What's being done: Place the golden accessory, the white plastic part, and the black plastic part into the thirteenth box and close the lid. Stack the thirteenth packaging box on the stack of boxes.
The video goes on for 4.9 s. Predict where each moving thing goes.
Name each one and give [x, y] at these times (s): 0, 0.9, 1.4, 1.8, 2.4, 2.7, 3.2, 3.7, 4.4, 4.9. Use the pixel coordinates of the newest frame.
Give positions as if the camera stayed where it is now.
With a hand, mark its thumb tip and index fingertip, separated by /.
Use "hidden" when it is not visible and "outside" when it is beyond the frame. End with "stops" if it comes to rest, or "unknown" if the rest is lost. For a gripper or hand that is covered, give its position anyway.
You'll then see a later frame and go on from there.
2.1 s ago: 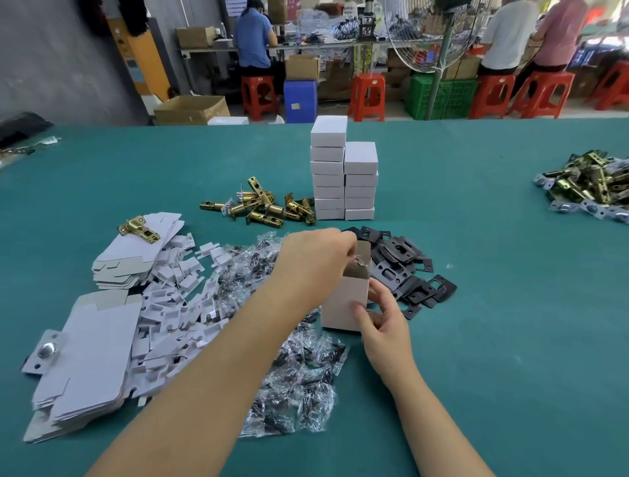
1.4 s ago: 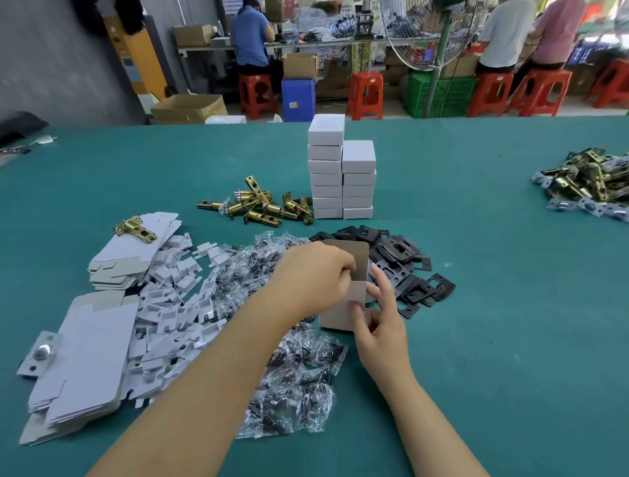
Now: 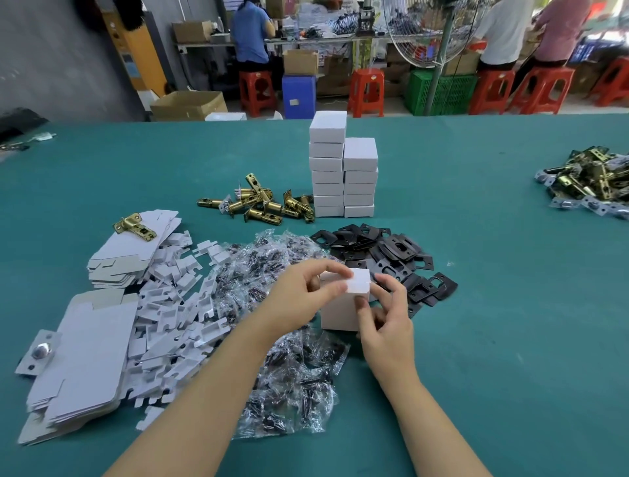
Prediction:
small white cardboard box: [343, 300] [344, 303] [345, 304] [345, 303] [347, 300] [356, 266] [373, 180] [365, 140] [368, 142] [361, 141]
left hand: [343, 283]/[351, 273] [344, 272]/[361, 260] [342, 291]/[358, 263] [338, 290]/[356, 262] [335, 293]/[341, 265] [323, 278]/[346, 250] [286, 245]/[288, 230] [284, 250]/[290, 245] [286, 250]/[293, 247] [290, 249]/[293, 248]
right hand: [356, 298]/[370, 279] [366, 300]/[371, 264] [369, 302]/[370, 268] [367, 305]/[361, 278] [370, 303]/[372, 281] [410, 256]/[374, 267] [390, 186]/[387, 191] [384, 145]/[381, 140] [386, 139]/[391, 142] [373, 175]/[362, 176]

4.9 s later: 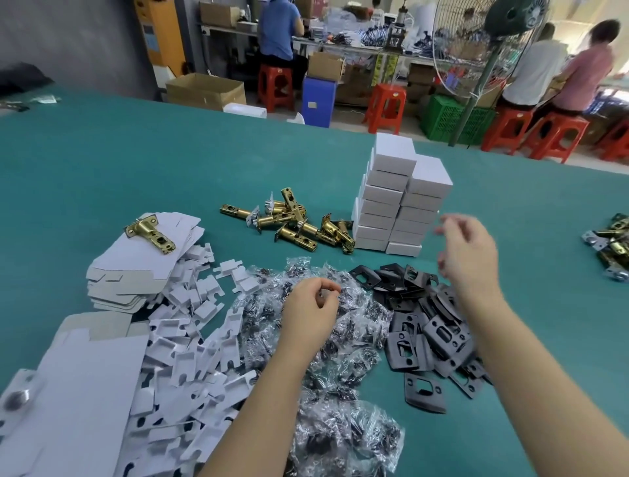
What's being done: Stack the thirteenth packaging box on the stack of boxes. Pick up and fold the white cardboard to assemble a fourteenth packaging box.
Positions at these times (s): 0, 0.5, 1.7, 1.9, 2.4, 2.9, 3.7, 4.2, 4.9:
white folding cardboard box: [84, 403] [84, 403] [84, 403] [35, 413] [367, 372] [355, 373] [367, 386] [354, 393] [353, 412]
left hand: [334, 291]/[340, 291] [317, 270]/[311, 289] [98, 371]/[119, 371] [119, 359]/[132, 312] [351, 380]/[361, 326] [365, 372]/[343, 361] [346, 379]/[349, 326] [346, 372]/[339, 326] [341, 369]/[324, 307]
right hand: [450, 223]/[436, 222] [371, 393]/[366, 377] [385, 391]/[375, 381] [386, 386]/[379, 372] [390, 361]/[351, 347] [368, 386]/[341, 378] [390, 373]/[376, 339] [384, 376]/[399, 309] [387, 390]/[379, 344]

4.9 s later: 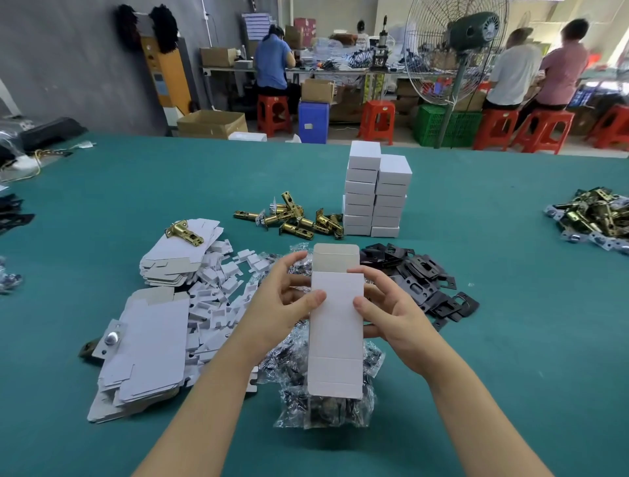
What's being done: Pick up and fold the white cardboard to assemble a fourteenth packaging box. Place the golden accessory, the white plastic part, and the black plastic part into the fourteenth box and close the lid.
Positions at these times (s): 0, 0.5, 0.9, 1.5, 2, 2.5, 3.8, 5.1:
white folding cardboard box: [336, 323] [337, 338] [335, 344] [335, 342] [348, 350] [357, 355] [365, 290] [374, 292]
golden door latch: [313, 226] [313, 226] [313, 226] [313, 226] [313, 226] [313, 226] [313, 226] [323, 197]
left hand: [323, 289]/[310, 253] [318, 294]/[319, 286] [316, 291]/[316, 282] [318, 288]/[327, 276] [314, 283]/[330, 271] [331, 298]/[342, 272] [323, 304]/[323, 307] [318, 195]/[320, 191]
right hand: [353, 298]/[347, 271] [349, 296]/[343, 281] [348, 298]/[343, 282] [336, 305]/[334, 276] [345, 304]/[333, 283] [350, 308]/[336, 290] [370, 307]/[369, 291] [381, 309]/[387, 284]

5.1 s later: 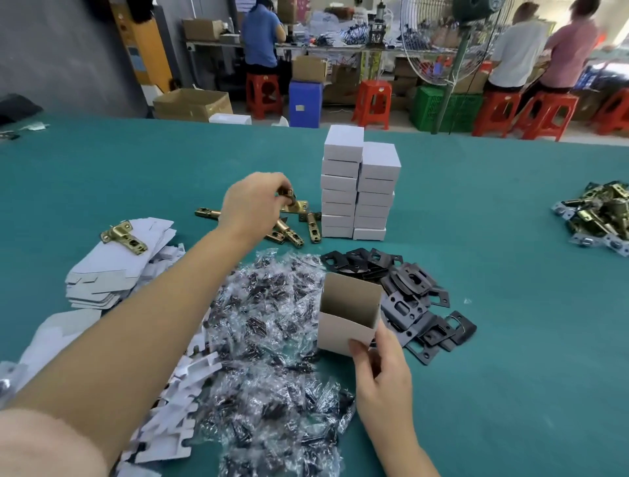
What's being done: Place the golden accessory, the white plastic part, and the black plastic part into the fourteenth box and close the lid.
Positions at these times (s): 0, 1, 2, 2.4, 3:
golden door latch: [288, 197] [347, 304] [326, 310] stops
white plastic part: hidden hidden hidden [207, 264] [269, 266]
left hand: [284, 194]/[286, 189] [354, 300]/[360, 294] [187, 279]/[187, 264] [206, 262]/[212, 256] [268, 269]/[279, 248]

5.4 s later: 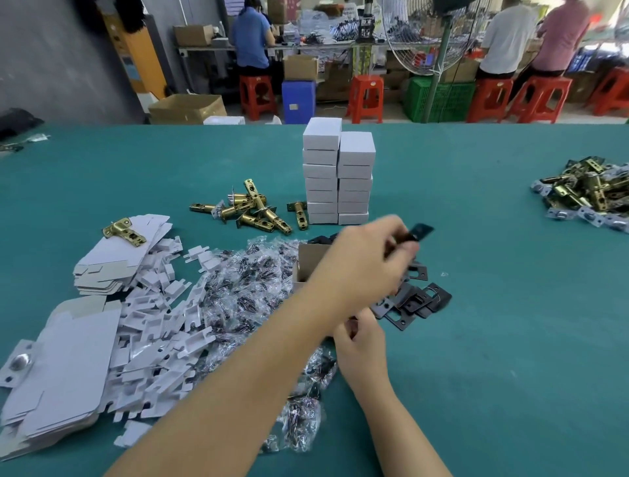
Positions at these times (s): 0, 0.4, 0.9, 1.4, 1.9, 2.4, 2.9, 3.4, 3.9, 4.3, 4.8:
white folding cardboard box: [311, 266] [322, 295] [322, 299] [326, 302] [337, 288] [344, 284] [334, 289] [334, 290] [332, 291] [329, 292] [332, 303]
black strike plate: [415, 234] [301, 240] [326, 279] hidden hidden hidden hidden hidden hidden hidden hidden
small clear bag of screws: hidden [319, 364] [319, 364] [319, 364] [317, 373] [299, 346] [284, 322] [285, 324] [284, 324] [268, 306] [340, 280]
left hand: [409, 244]/[407, 248] [302, 254]/[289, 241] [317, 265]/[320, 271] [334, 293]/[337, 290] [326, 352]/[301, 339] [327, 328]/[319, 326] [268, 317]/[272, 317] [269, 312]/[263, 319] [278, 329]/[272, 320] [271, 295]/[272, 297] [325, 265]/[335, 272]
right hand: [332, 315]/[331, 313] [331, 310]/[336, 288] [330, 310]/[333, 288] [332, 308]/[335, 287] [343, 308]/[350, 292] [348, 307]/[356, 289] [343, 308]/[348, 291] [341, 310]/[346, 291] [340, 309]/[347, 291] [338, 310]/[344, 291] [336, 308]/[340, 285]

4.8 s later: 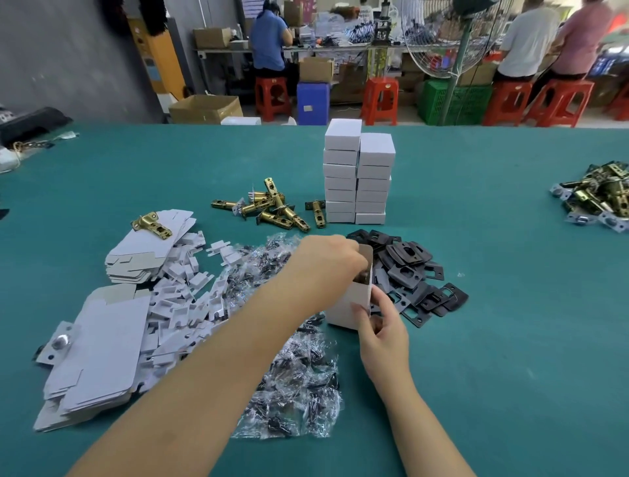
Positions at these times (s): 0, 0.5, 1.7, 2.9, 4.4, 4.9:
white folding cardboard box: [352, 298] [351, 293] [353, 304] [353, 312] stops
left hand: [347, 261]/[356, 267] [320, 243]/[331, 235] [345, 268]/[360, 264] [352, 291]/[360, 286] [349, 306]/[365, 278] [348, 313]/[351, 293]
right hand: [356, 303]/[361, 281] [363, 311]/[367, 273] [372, 296]/[372, 275] [379, 302]/[382, 286] [375, 297]/[367, 289] [383, 299]/[377, 284]

